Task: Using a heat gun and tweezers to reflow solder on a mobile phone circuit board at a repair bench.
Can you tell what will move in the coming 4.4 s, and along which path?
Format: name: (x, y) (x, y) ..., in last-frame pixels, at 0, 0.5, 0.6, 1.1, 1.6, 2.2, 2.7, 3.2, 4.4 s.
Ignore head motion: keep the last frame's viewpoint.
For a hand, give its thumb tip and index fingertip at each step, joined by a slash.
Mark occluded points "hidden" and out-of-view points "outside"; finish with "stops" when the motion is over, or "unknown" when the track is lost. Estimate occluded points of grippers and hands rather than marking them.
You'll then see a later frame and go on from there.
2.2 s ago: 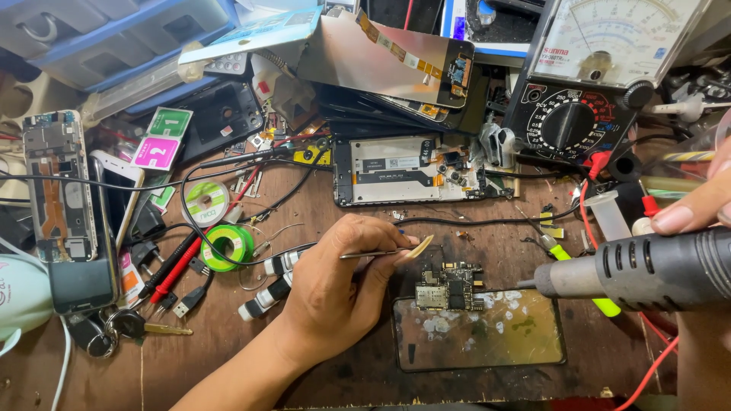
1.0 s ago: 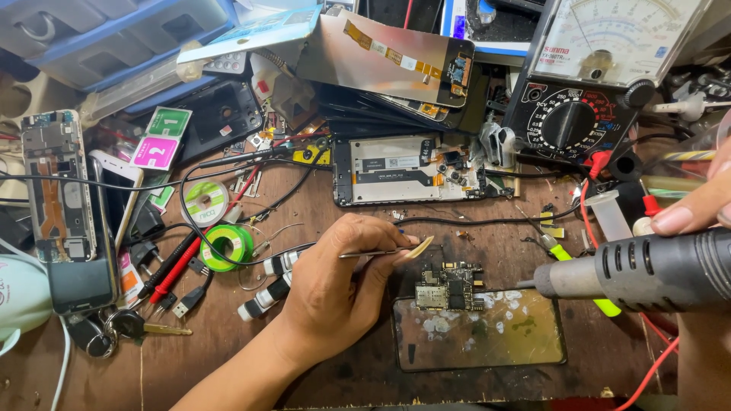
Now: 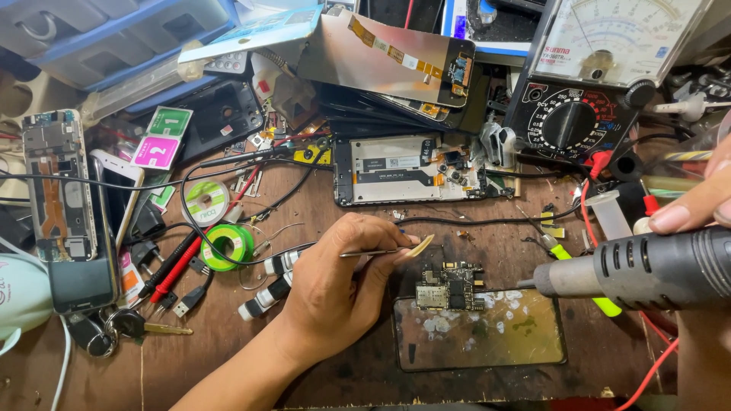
right hand: (693, 191)/(686, 213) (711, 188)/(672, 213) (699, 190)/(678, 219) (665, 205)/(676, 228) (703, 189)/(680, 220) (710, 196)/(701, 207) (721, 191)/(686, 222) (715, 186)/(689, 222) (713, 201)/(678, 212)

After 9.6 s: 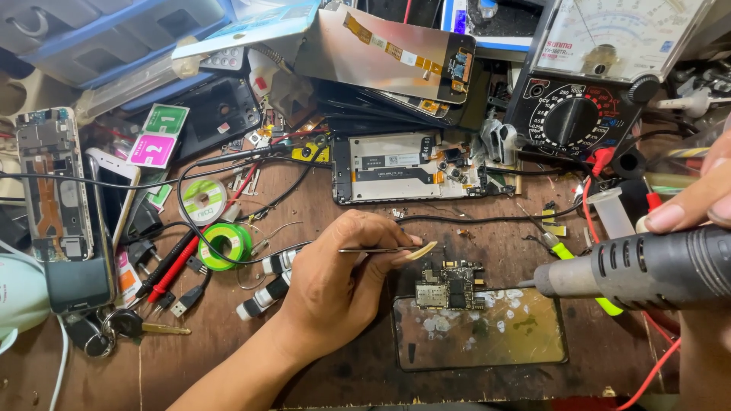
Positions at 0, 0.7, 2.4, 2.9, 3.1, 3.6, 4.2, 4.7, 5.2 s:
black and grey heat gun: (675, 267) (675, 268) hidden hidden (674, 270) (624, 269) (581, 260) (576, 259) (572, 254)
metal tweezers with yellowish tips: (400, 249) (401, 250) (400, 249) (399, 250) (398, 256) (386, 273) (396, 275) stops
left hand: (394, 248)/(392, 244) (395, 247)/(393, 244) (397, 249)/(393, 243) (395, 248)/(393, 244) (396, 253)/(392, 247) (388, 272)/(377, 272) (396, 272)/(390, 268) stops
right hand: (722, 250)/(718, 201) (717, 220)/(692, 204) unknown

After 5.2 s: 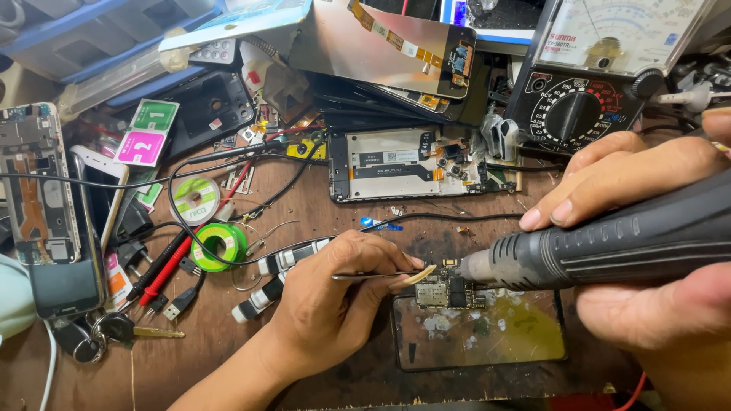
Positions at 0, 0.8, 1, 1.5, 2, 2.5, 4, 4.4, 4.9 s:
black and grey heat gun: (579, 253) (571, 252) (570, 252) (569, 253) (568, 255) (570, 254) (637, 258) (586, 270) (569, 263)
right hand: outside/(633, 168) outside/(628, 160) outside/(651, 141) outside/(666, 133) (727, 311)/(658, 140) (726, 312)/(617, 166) (566, 238)/(667, 209) (588, 317)/(601, 230) (579, 274)/(589, 231)

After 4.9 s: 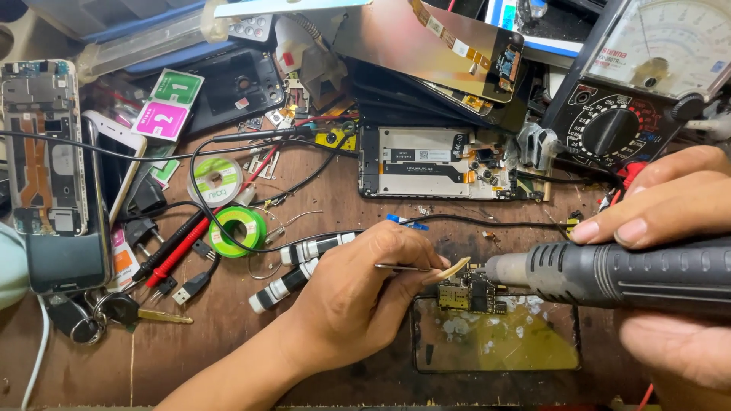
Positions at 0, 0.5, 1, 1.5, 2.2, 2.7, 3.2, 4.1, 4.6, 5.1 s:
right hand: (632, 287)/(641, 245) outside/(623, 242) outside/(610, 240) outside/(603, 240) outside/(604, 242) outside/(608, 242) outside/(604, 243) outside/(609, 241) stops

